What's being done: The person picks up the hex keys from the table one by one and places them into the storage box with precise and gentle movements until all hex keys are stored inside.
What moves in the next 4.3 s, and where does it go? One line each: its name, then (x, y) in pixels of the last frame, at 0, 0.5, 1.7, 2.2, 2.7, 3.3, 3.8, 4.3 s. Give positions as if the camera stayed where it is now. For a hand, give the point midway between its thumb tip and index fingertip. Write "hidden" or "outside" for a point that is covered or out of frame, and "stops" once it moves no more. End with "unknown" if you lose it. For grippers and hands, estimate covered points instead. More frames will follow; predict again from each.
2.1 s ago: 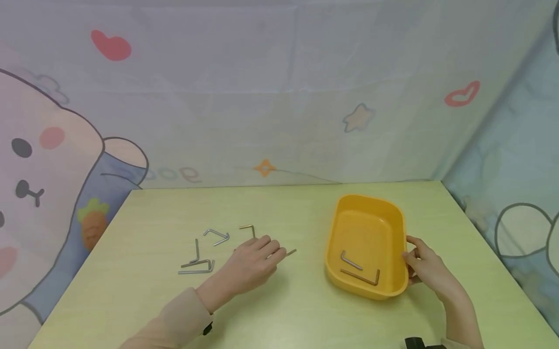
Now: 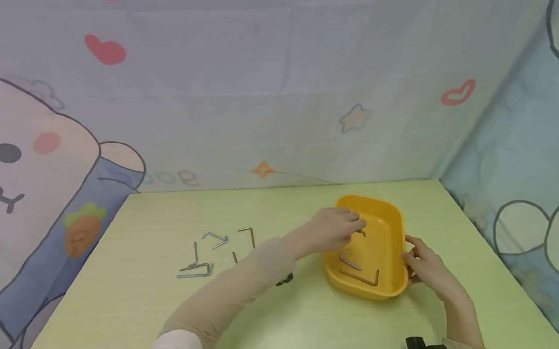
bronze hex key: (359, 232) (366, 243) (366, 253) (363, 261) (364, 262) (359, 258) stops
left hand: (348, 226) (359, 235) (361, 249) (359, 256) (359, 259) (354, 257) (353, 264) (345, 266)

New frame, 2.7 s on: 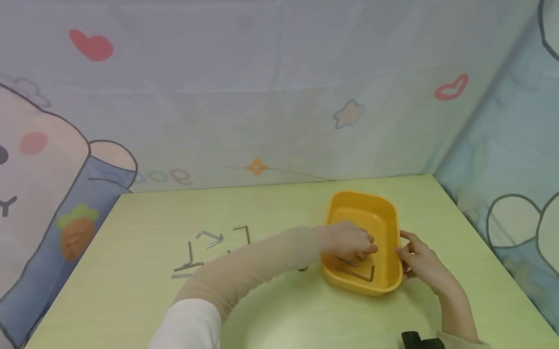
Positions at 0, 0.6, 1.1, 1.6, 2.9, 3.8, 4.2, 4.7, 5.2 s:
bronze hex key: (225, 266) (225, 266) (225, 266) (225, 266) (225, 266) (225, 266) (225, 266) (225, 266) (228, 277)
left hand: (354, 255) (349, 253) (348, 261) (341, 263) (306, 278) (268, 274) (251, 269) (239, 267) (240, 266)

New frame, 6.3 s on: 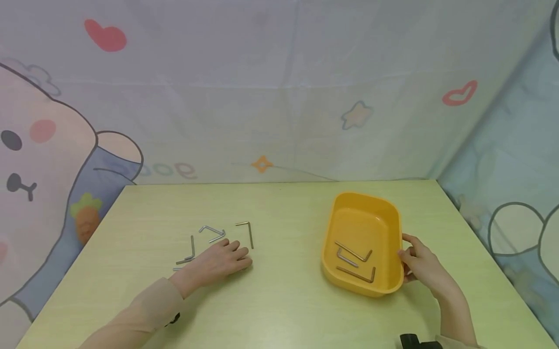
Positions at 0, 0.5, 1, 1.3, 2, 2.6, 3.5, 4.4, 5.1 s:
bronze hex key: hidden hidden hidden (253, 246) (269, 251) (288, 249) (318, 236) (354, 220) (367, 224)
left hand: (243, 255) (244, 254) (244, 250) (246, 247) (259, 247) (277, 245) (306, 233) (341, 215) (357, 220)

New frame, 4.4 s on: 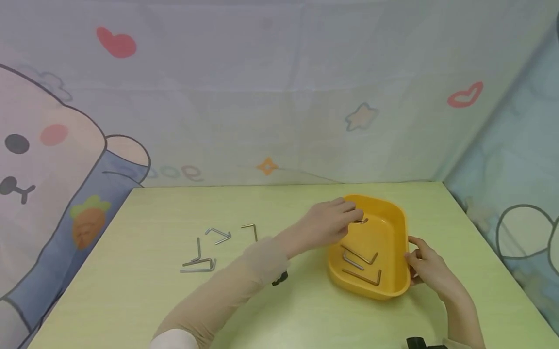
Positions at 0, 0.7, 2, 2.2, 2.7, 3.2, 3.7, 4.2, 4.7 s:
bronze hex key: (360, 222) (373, 226) (369, 254) stops
left hand: (346, 217) (362, 222) (364, 246) (361, 246) (358, 247) (359, 252) (358, 252) (350, 249) (336, 237)

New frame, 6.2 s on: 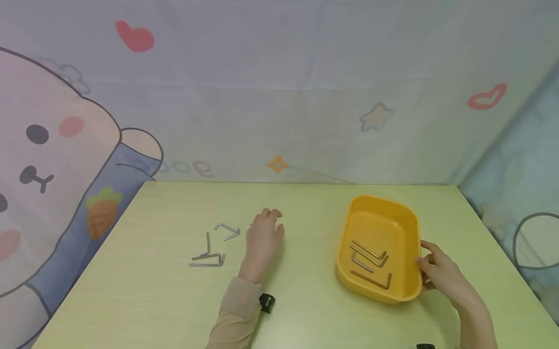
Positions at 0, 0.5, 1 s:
left hand: (279, 218) (268, 222) (264, 229)

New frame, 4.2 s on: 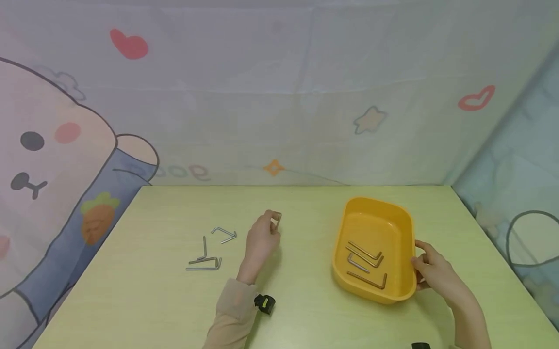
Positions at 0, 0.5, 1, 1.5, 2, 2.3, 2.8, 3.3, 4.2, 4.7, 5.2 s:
bronze hex key: (278, 221) (293, 220) (313, 226) (336, 231) (360, 238) (370, 247) (376, 264) (375, 274) (372, 278) stops
left hand: (276, 222) (289, 223) (306, 228) (327, 232) (346, 236) (353, 244) (364, 260) (361, 265) (358, 266) (362, 262) (357, 259)

